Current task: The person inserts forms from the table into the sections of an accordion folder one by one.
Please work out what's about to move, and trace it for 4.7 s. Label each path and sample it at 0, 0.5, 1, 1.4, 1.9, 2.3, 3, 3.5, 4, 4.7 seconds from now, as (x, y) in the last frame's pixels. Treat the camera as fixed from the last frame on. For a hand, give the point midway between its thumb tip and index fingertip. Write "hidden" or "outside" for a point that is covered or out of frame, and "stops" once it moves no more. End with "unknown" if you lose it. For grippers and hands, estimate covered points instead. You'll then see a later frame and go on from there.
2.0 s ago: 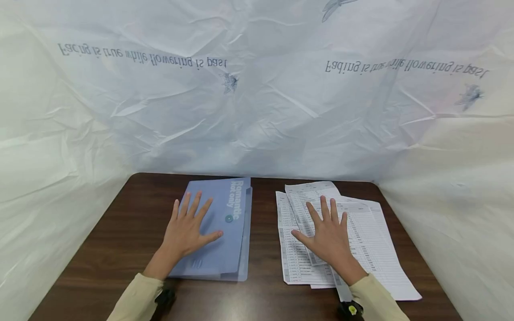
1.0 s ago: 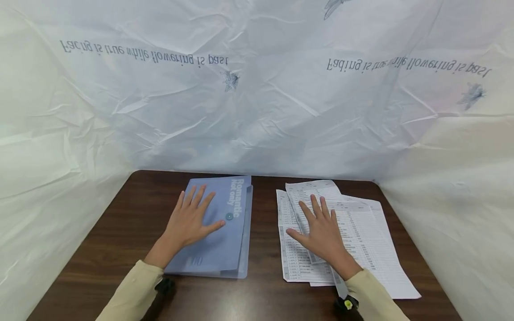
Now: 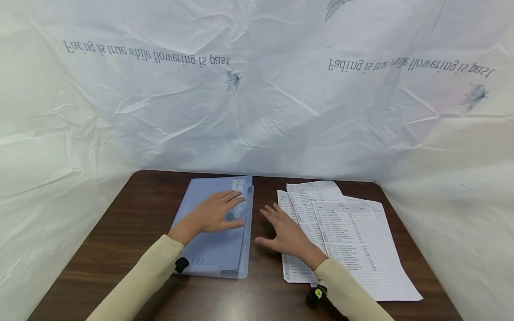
left hand: (245, 212) (250, 221) (251, 228) (250, 230) (248, 222) (242, 216) (233, 208) (226, 203) (220, 199) (218, 195)
right hand: (259, 227) (250, 235) (248, 240) (248, 242) (249, 242) (249, 242) (249, 242) (249, 243) (249, 243) (257, 237)

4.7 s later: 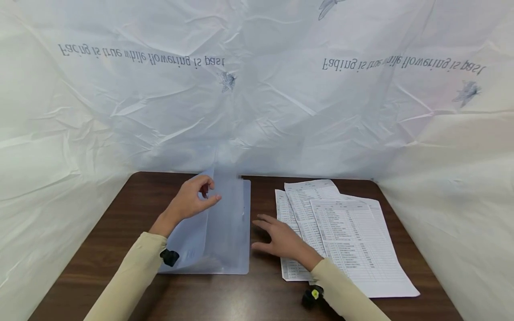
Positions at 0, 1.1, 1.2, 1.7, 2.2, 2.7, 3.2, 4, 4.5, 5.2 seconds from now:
white printed form: (361, 243) (361, 243) (361, 243) (361, 243) (360, 244) (359, 245) (358, 241) (342, 219) (325, 208) (299, 195)
right hand: (255, 236) (375, 229) (379, 231) (387, 241) (387, 245) (392, 246) (391, 243) (376, 219) (361, 208) (333, 194)

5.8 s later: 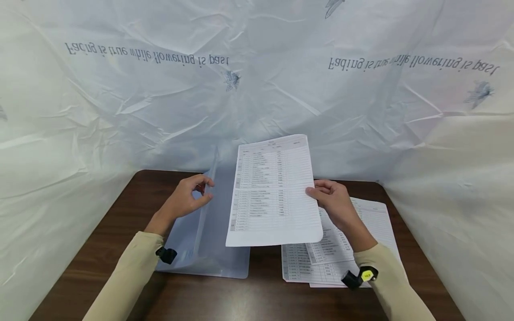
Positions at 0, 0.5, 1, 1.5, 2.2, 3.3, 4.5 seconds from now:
white printed form: (273, 191) (253, 194) (243, 201) (237, 204) (228, 206) (218, 206) (213, 210)
right hand: (310, 188) (286, 188) (273, 193) (263, 197) (245, 200) (230, 202) (225, 201)

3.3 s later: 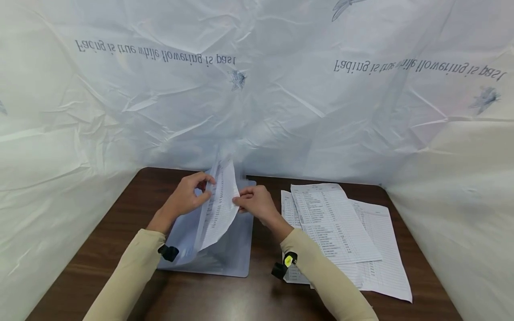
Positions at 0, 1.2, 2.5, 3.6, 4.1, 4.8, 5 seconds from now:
right hand: (233, 200) (228, 199) (324, 198) (358, 218) (359, 221) (365, 223) (366, 222)

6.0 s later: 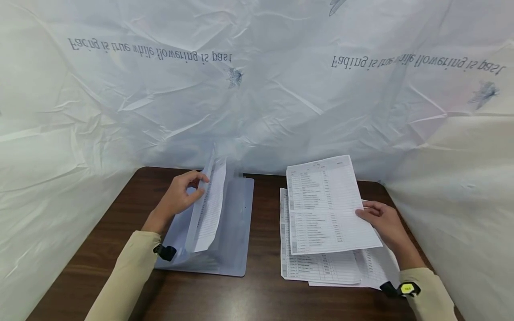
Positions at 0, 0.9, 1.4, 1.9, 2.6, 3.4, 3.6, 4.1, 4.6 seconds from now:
white printed form: (327, 206) (295, 203) (276, 203) (257, 204) (247, 205) (237, 207) (235, 208) (232, 208) (229, 210)
right hand: (362, 209) (331, 208) (310, 209) (292, 208) (278, 209) (268, 212) (265, 212) (259, 212) (250, 213)

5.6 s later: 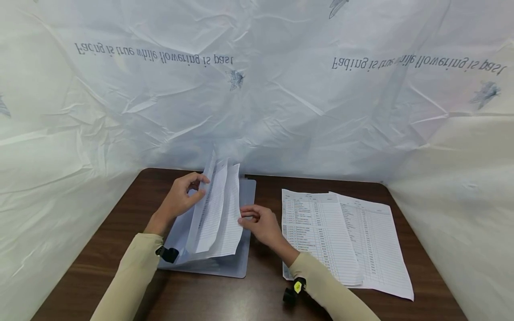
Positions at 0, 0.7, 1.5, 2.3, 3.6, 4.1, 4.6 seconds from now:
right hand: (240, 217) (232, 218) (242, 212) (304, 206) (347, 226) (348, 229) (347, 231)

